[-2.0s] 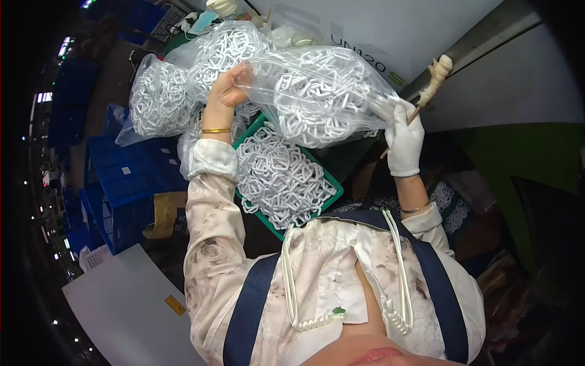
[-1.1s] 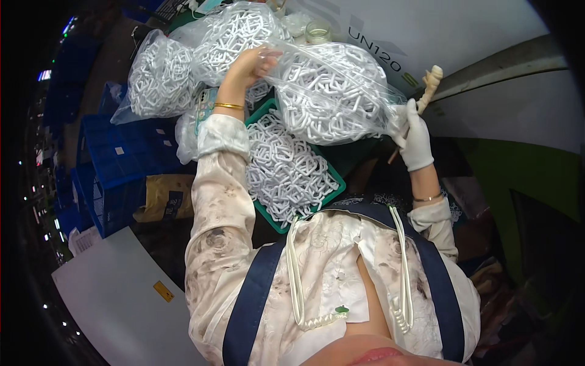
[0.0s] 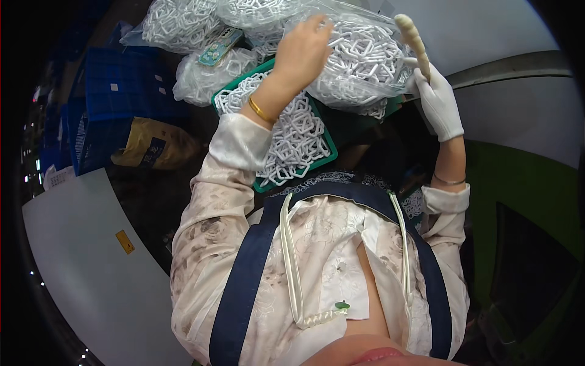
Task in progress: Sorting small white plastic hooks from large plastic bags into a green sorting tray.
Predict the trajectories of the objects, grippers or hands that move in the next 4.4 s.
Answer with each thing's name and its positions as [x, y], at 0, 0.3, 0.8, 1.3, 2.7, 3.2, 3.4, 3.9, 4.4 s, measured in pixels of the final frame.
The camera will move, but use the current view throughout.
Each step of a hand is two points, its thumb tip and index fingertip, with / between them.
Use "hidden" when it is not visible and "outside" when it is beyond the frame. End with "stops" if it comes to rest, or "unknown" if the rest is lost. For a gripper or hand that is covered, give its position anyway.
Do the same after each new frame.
wooden stick with wrapped tip: [424, 67] [395, 81] [400, 46] [387, 59] [409, 100] [393, 108] [390, 108] stops
open clear bag of white hooks: [359, 60] [358, 56] [370, 55] stops
bunch of white plastic hooks: hidden hidden hidden hidden hidden [242, 87] [243, 88] [255, 91] [269, 84]
left hand: [329, 46]/[326, 25] [337, 99]/[332, 92] [358, 51]/[353, 43] [367, 97]/[372, 82] [240, 107]/[225, 95] [245, 91]/[242, 80] [246, 91]/[244, 80] [255, 93]/[257, 85] [264, 86]/[267, 78]
right hand: [413, 72]/[407, 68] [402, 82]/[406, 85] [405, 49]/[407, 51] [397, 64]/[398, 66] [413, 108]/[410, 100] [398, 117]/[394, 110] stops

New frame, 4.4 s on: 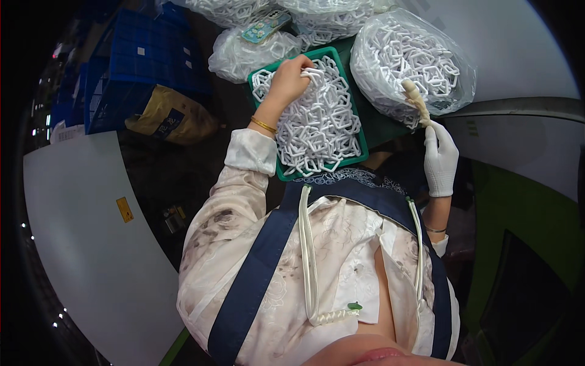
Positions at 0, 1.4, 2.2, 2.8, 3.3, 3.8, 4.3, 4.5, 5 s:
wooden stick with wrapped tip: [425, 116] [409, 91] [410, 80] [444, 88] [475, 119] [468, 131] [457, 116] [455, 116] [450, 117]
bunch of white plastic hooks: [310, 73] [388, 76] [387, 84] [390, 80] hidden hidden hidden hidden hidden
bunch of white plastic hooks: hidden hidden hidden hidden hidden hidden [262, 120] [263, 108] [294, 85]
left hand: [304, 74]/[309, 67] [392, 77]/[397, 68] [394, 80]/[409, 78] [384, 72]/[396, 61] [407, 55]/[424, 32] [254, 82]/[254, 77] [264, 125]/[256, 122] [268, 112]/[259, 110] [300, 89]/[298, 85]
right hand: [431, 127]/[428, 120] [405, 104]/[411, 97] [391, 92]/[406, 87] [432, 94]/[433, 95] [471, 127]/[462, 122] [460, 142]/[457, 136] [452, 125]/[447, 121] [449, 126]/[444, 122] [445, 127]/[440, 122]

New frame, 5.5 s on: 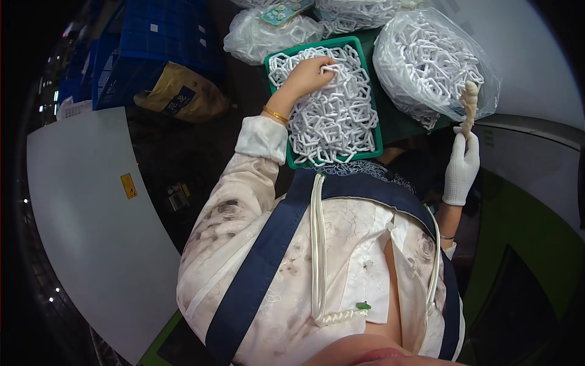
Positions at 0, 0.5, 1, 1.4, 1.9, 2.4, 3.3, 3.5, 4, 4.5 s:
wooden stick with wrapped tip: [467, 126] [461, 126] [425, 116] [405, 93] [427, 86] [436, 90] [487, 110] [467, 104] [471, 104] [464, 110]
bunch of white plastic hooks: [330, 69] [340, 65] [333, 71] [360, 66] [405, 85] [404, 91] hidden hidden hidden hidden
left hand: [331, 74]/[335, 66] [339, 68]/[342, 59] [328, 74]/[333, 66] [361, 68]/[366, 55] [399, 84]/[412, 69] [419, 76]/[442, 84] [412, 41]/[417, 13] [346, 45]/[340, 19] [337, 86]/[342, 66] [325, 58]/[329, 54]
right hand: [462, 134]/[459, 129] [457, 134]/[454, 129] [426, 127]/[421, 123] [406, 105]/[400, 101] [402, 111]/[415, 98] [413, 105]/[419, 92] [483, 117]/[477, 116] [471, 109]/[470, 112] [475, 114]/[474, 113] [468, 120]/[467, 116]

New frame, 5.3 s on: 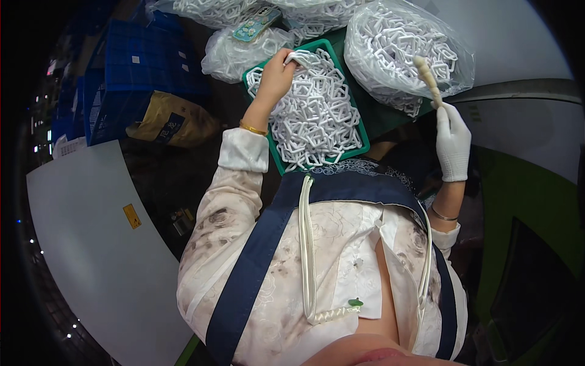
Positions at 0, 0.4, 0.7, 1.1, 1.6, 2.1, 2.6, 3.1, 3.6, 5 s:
wooden stick with wrapped tip: [436, 96] [411, 98] [401, 100] [369, 95] [391, 69] [385, 84] [413, 74] [390, 102] [399, 92] [378, 89]
bunch of white plastic hooks: [295, 58] [324, 72] [317, 70] [299, 65] [360, 68] [363, 65] [375, 79] [354, 75] [361, 86] [365, 90]
left hand: [294, 67]/[297, 60] [319, 77]/[325, 73] [308, 71]/[315, 64] [291, 68]/[295, 57] [353, 60]/[364, 51] [369, 64]/[373, 55] [382, 71]/[399, 68] [356, 65]/[382, 71] [373, 78]/[400, 86] [370, 68]/[405, 77]
right hand: [440, 108]/[437, 104] [417, 109]/[415, 105] [409, 111]/[405, 106] [378, 105]/[374, 100] [366, 91]/[374, 77] [387, 96]/[390, 94] [395, 89]/[388, 80] [412, 104]/[405, 107] [412, 104]/[412, 105] [369, 105]/[376, 99]

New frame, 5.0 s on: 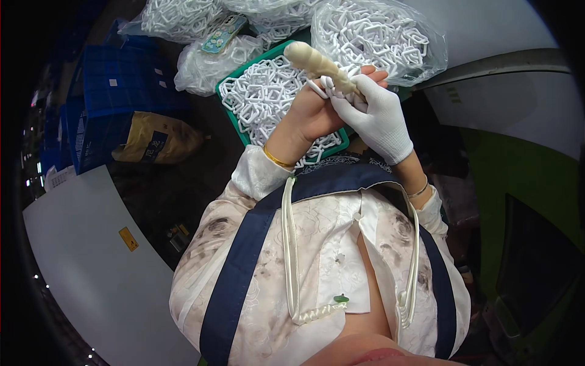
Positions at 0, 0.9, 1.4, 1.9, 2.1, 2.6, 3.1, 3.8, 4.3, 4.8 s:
wooden stick with wrapped tip: [346, 84] [413, 58] [390, 58] [406, 41] [413, 45] [421, 56] [431, 69] [419, 81] [411, 84] [402, 88]
bunch of white plastic hooks: hidden hidden hidden hidden hidden hidden hidden [271, 83] [256, 77] [269, 93]
left hand: [335, 64]/[374, 67] [365, 50]/[372, 35] [340, 46]/[342, 35] [338, 72]/[338, 64] [313, 70]/[314, 62] [293, 107]/[286, 86] [295, 108]/[289, 85] [280, 90]/[272, 88] [259, 82]/[255, 73] [261, 97]/[269, 91]
right hand: [338, 101]/[345, 94] [421, 63]/[423, 67] [400, 62]/[402, 65] [411, 48]/[415, 51] [412, 54]/[415, 58] [426, 63]/[425, 66] [438, 81]/[439, 78] [425, 94]/[421, 87] [417, 95]/[414, 88] [408, 98]/[405, 92]

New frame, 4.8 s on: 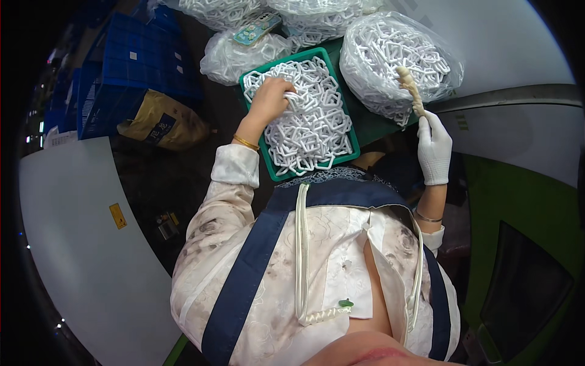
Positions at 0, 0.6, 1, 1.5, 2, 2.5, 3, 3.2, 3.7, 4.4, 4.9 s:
wooden stick with wrapped tip: [419, 108] [367, 91] [381, 82] [389, 117] [384, 112] [397, 94] [392, 92] [390, 93] [389, 94] [391, 88] [408, 86]
bunch of white plastic hooks: [291, 94] [317, 78] [367, 96] [359, 85] [361, 87] [377, 93] [378, 107] [363, 89] [368, 99] [358, 96] [368, 90]
left hand: [282, 97]/[290, 92] [316, 76]/[319, 66] [363, 97]/[367, 73] [352, 83]/[358, 69] [351, 80]/[359, 69] [376, 94]/[383, 81] [371, 97]/[380, 84] [368, 90]/[371, 77] [376, 87]/[391, 83] [367, 86]/[386, 83] [363, 80]/[381, 76]
right hand: [422, 118]/[420, 112] [359, 105]/[357, 99] [366, 105]/[374, 103] [389, 124]/[386, 121] [387, 126]/[385, 124] [372, 114]/[380, 98] [376, 111]/[382, 102] [379, 112]/[382, 104] [378, 112]/[380, 104] [367, 105]/[380, 97] [401, 95]/[389, 95]

